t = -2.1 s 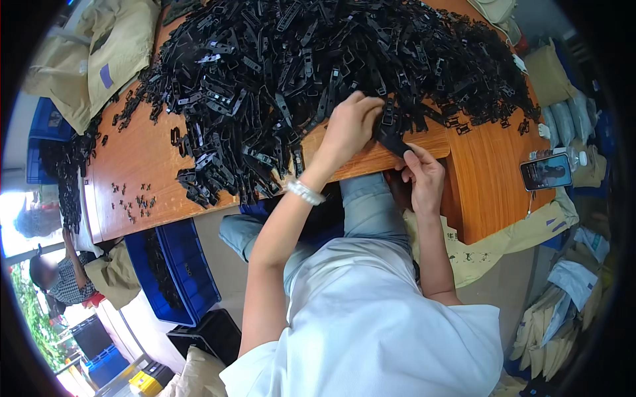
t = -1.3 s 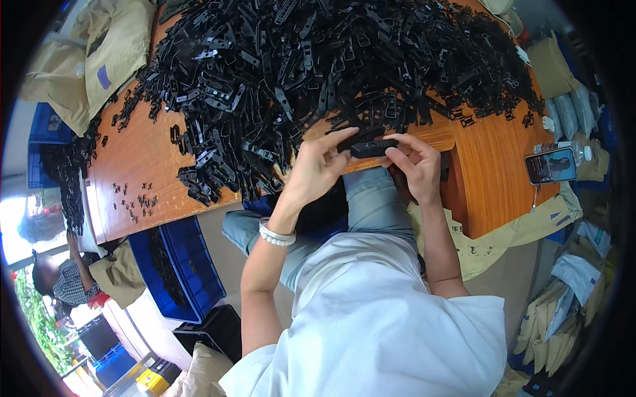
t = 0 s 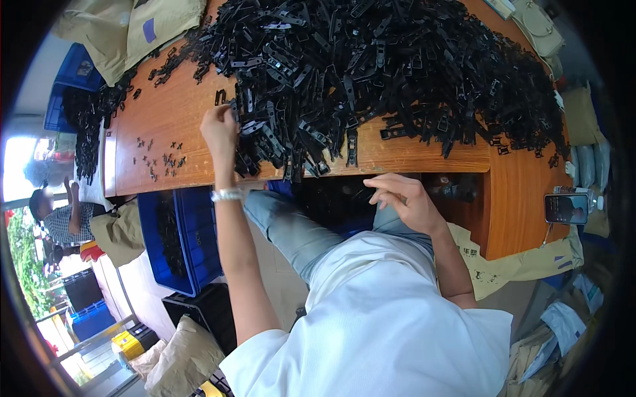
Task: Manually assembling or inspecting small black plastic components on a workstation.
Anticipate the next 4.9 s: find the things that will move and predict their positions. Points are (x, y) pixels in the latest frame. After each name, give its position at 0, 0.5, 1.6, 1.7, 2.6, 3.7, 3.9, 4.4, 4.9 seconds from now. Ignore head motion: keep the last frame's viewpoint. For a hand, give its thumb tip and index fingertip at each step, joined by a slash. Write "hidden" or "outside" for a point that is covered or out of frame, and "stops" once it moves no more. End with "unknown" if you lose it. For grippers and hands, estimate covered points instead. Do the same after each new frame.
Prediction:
black plastic latch frame: hidden (218, 101) (391, 154) (392, 154) (427, 142) (444, 154) (444, 154) (425, 156) (410, 168)
black plastic slotted strip: hidden hidden hidden hidden hidden hidden (416, 94) (406, 143) (402, 155)
left hand: (227, 106)/(227, 105) (217, 102)/(215, 107) (387, 165)/(392, 141) (387, 164)/(390, 140) (408, 125)/(409, 128) (417, 94)/(407, 90) (418, 98)/(408, 92) (416, 151)/(412, 137) (405, 180)/(402, 150)
right hand: (384, 194)/(368, 183) (437, 95)/(434, 89) (405, 167)/(405, 159) (403, 167)/(404, 158) (437, 145)/(434, 143) (462, 162)/(453, 153) (461, 160)/(454, 151) (432, 163)/(433, 147) (421, 168)/(424, 148)

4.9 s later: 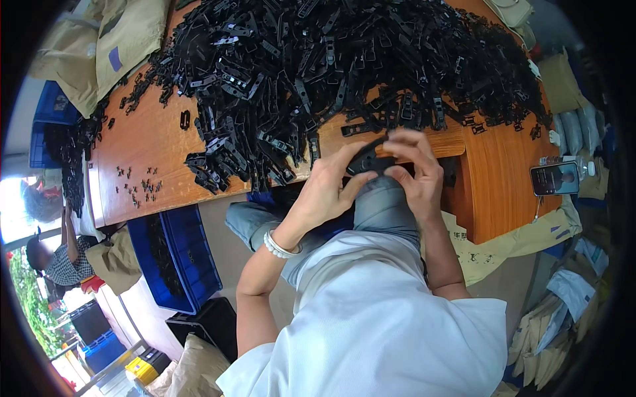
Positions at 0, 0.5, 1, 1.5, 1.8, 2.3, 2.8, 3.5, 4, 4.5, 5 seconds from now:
black plastic latch frame: (376, 164) (353, 175) hidden hidden hidden hidden hidden hidden hidden hidden hidden
black plastic slotted strip: (366, 151) (346, 170) hidden hidden hidden hidden hidden hidden hidden hidden hidden
black plastic latch frame: (185, 119) (185, 119) (184, 119) (201, 113) (290, 132) (346, 160) (370, 170) (413, 145) (393, 139) (385, 146) (412, 147)
small black buckle loop: hidden hidden hidden hidden hidden (469, 141) (395, 159) hidden hidden hidden hidden
left hand: (372, 177)/(366, 146) (353, 191)/(352, 166) (186, 121)/(181, 122) (199, 116)/(191, 108) (297, 144)/(288, 121) (351, 174)/(347, 148) (370, 186)/(371, 158) (361, 126)/(367, 113) (371, 144)/(376, 138) (387, 151)/(384, 152) (395, 86)/(394, 85)
right hand: (388, 162)/(388, 140) (370, 172)/(365, 154) (382, 155)/(377, 152) (491, 135)/(490, 129) (480, 130)/(480, 129) (485, 129)/(485, 128) (406, 174)/(407, 165) (424, 153)/(420, 148) (408, 141)/(403, 143) (397, 148)/(395, 140) (426, 152)/(421, 144)

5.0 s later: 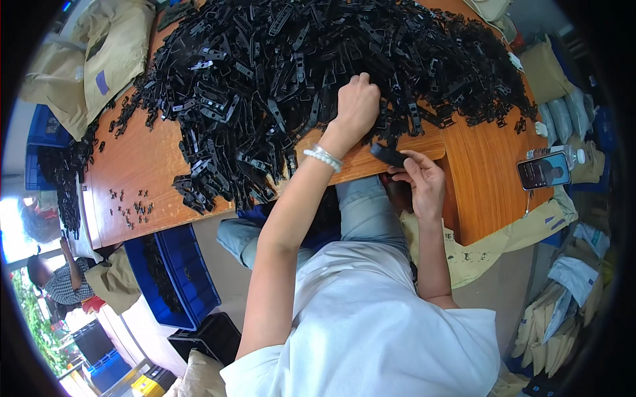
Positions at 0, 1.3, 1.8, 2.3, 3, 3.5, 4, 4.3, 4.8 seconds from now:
black plastic latch frame: (390, 156) (352, 178) (317, 199) hidden hidden hidden hidden hidden hidden
black plastic slotted strip: hidden (340, 167) (309, 196) hidden hidden hidden hidden hidden hidden
black plastic latch frame: hidden hidden hidden hidden hidden (170, 137) (282, 143) (341, 169) (338, 188)
left hand: (371, 95)/(370, 94) (349, 189)/(347, 163) (319, 208)/(318, 186) (181, 123)/(181, 122) (196, 116)/(195, 111) (174, 133)/(164, 133) (287, 152)/(277, 126) (340, 184)/(337, 153) (322, 171)/(350, 157)
right hand: (406, 159)/(400, 150) (367, 169)/(361, 152) (338, 195)/(326, 181) (342, 202)/(330, 195) (358, 204)/(348, 200) (442, 116)/(444, 110) (440, 104)/(439, 101) (374, 172)/(374, 164) (365, 177)/(359, 174)

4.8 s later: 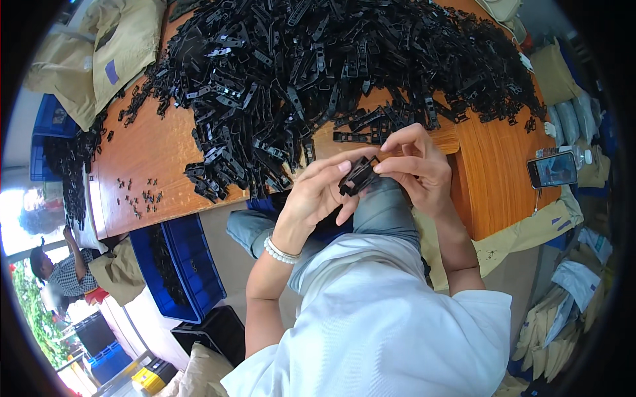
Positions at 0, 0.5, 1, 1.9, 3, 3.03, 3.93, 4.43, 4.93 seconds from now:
black plastic latch frame: (358, 177) (355, 189) (417, 144) (338, 156) (340, 161) (340, 159) (335, 154) (340, 146) (346, 159)
black plastic latch cover: hidden hidden hidden (278, 145) (326, 162) (327, 159) hidden hidden hidden
black plastic slotted strip: hidden hidden hidden hidden hidden hidden hidden (273, 75) (332, 148)
left hand: (342, 159)/(369, 147) (349, 169)/(373, 177) (206, 106)/(204, 99) (280, 141)/(283, 144) (348, 160)/(337, 178) (350, 158)/(341, 176) (292, 76)/(281, 72) (257, 90)/(257, 78) (317, 179)/(333, 145)
right hand: (385, 166)/(380, 163) (374, 192)/(368, 187) (439, 147)/(418, 141) (358, 157)/(350, 154) (358, 160)/(354, 152) (360, 159)/(355, 149) (351, 155)/(347, 152) (354, 147)/(348, 142) (364, 164)/(361, 146)

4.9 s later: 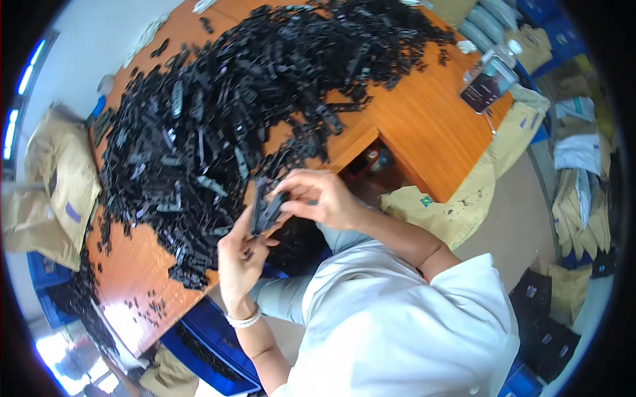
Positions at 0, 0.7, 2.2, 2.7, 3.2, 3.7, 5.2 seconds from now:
black plastic latch frame: (271, 211) (280, 223) hidden hidden hidden hidden hidden
black plastic slotted strip: (258, 206) (273, 219) hidden hidden hidden hidden hidden
black plastic latch frame: hidden hidden (162, 225) (273, 211) (286, 217) (316, 188) (296, 185)
small black buckle loop: hidden hidden hidden (300, 186) (295, 211) hidden hidden
left hand: (260, 239)/(258, 204) (285, 240)/(271, 220) (164, 226)/(160, 224) (277, 223)/(262, 199) (292, 229)/(276, 207) (282, 198)/(277, 189) (240, 168)/(238, 165)
right hand: (286, 209)/(276, 195) (294, 220)/(277, 204) (380, 102)/(377, 98) (318, 191)/(312, 185) (305, 218)/(298, 211) (322, 193)/(321, 196) (310, 187)/(303, 179)

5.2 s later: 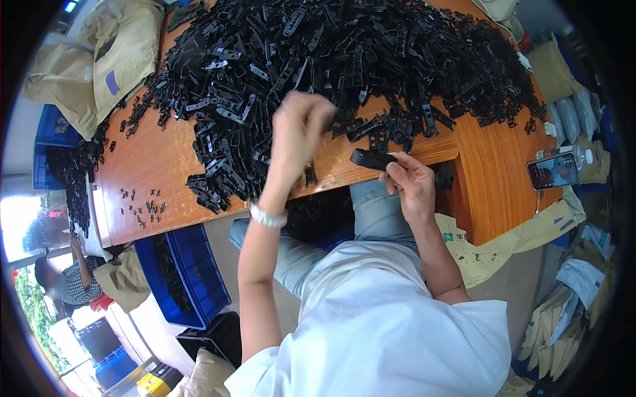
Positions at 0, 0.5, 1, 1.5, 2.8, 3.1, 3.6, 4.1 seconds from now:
black plastic latch frame: (373, 159) (365, 166) (349, 176) (345, 188) hidden hidden hidden hidden
black plastic slotted strip: hidden (305, 106) (344, 160) (340, 184) hidden hidden hidden hidden
black plastic latch frame: hidden hidden hidden hidden hidden (198, 112) (289, 136) (356, 173)
small black buckle loop: hidden hidden hidden hidden hidden hidden (474, 124) (387, 159)
left hand: (330, 114)/(327, 110) (294, 109)/(298, 98) (350, 189)/(344, 160) (344, 202)/(344, 183) (173, 93)/(170, 96) (211, 101)/(200, 103) (300, 138)/(284, 125) (341, 161)/(360, 157)
right hand: (386, 167)/(381, 157) (381, 169)/(376, 159) (361, 183)/(361, 166) (359, 187)/(351, 172) (403, 174)/(397, 171) (463, 126)/(463, 121) (472, 129)/(475, 120) (401, 157)/(392, 146)

